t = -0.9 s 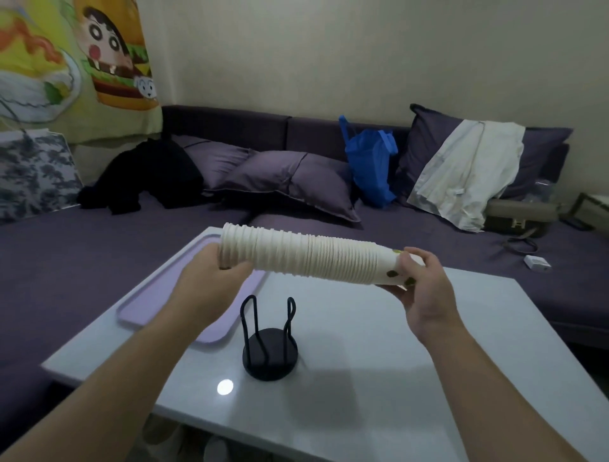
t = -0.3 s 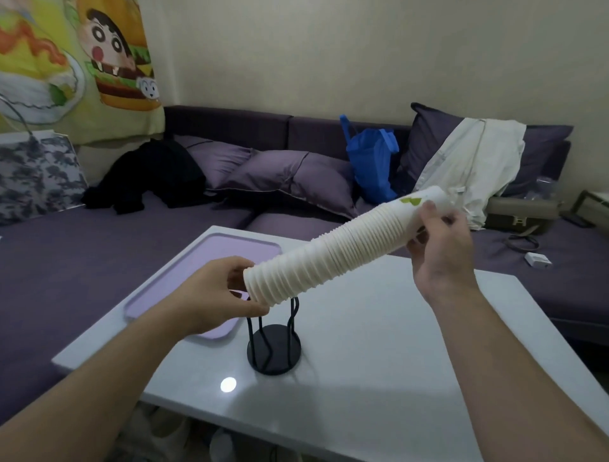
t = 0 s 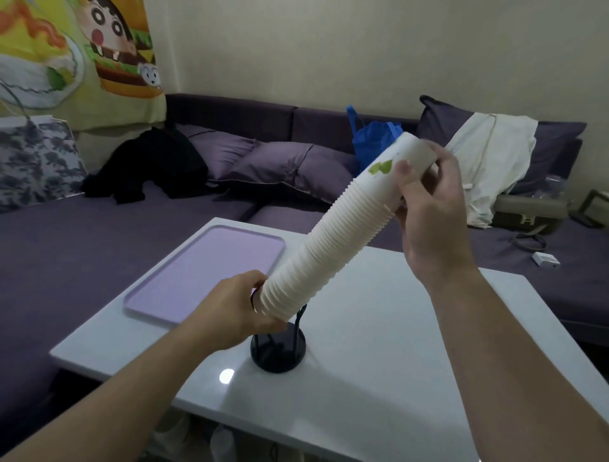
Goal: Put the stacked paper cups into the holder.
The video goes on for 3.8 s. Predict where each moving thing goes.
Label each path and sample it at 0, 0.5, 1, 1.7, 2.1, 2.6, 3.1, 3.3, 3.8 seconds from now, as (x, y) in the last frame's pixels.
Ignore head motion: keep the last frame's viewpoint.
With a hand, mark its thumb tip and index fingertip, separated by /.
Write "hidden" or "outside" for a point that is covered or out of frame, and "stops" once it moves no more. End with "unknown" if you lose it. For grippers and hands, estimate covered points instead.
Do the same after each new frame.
stack of white paper cups: (344, 227) (296, 253) (279, 264) (287, 263) (288, 261) (251, 204) (209, 220) (202, 220) (207, 222)
black wire cup holder: (278, 343) (278, 343) (278, 343) (278, 343) (271, 357) (227, 307) (197, 303) stops
left hand: (285, 328)/(274, 293) (287, 339)/(282, 303) (285, 339)/(281, 290) (266, 342)/(261, 299) (259, 329)/(268, 315) (212, 287)/(225, 273) (189, 284)/(197, 273) (187, 286)/(195, 274) (183, 298)/(191, 278)
right hand: (400, 162)/(414, 147) (297, 198)/(312, 166) (272, 213)/(289, 168) (288, 330)/(305, 262) (283, 342)/(284, 301) (241, 289)/(250, 255) (204, 289)/(216, 260) (205, 287)/(215, 258) (211, 291)/(222, 261)

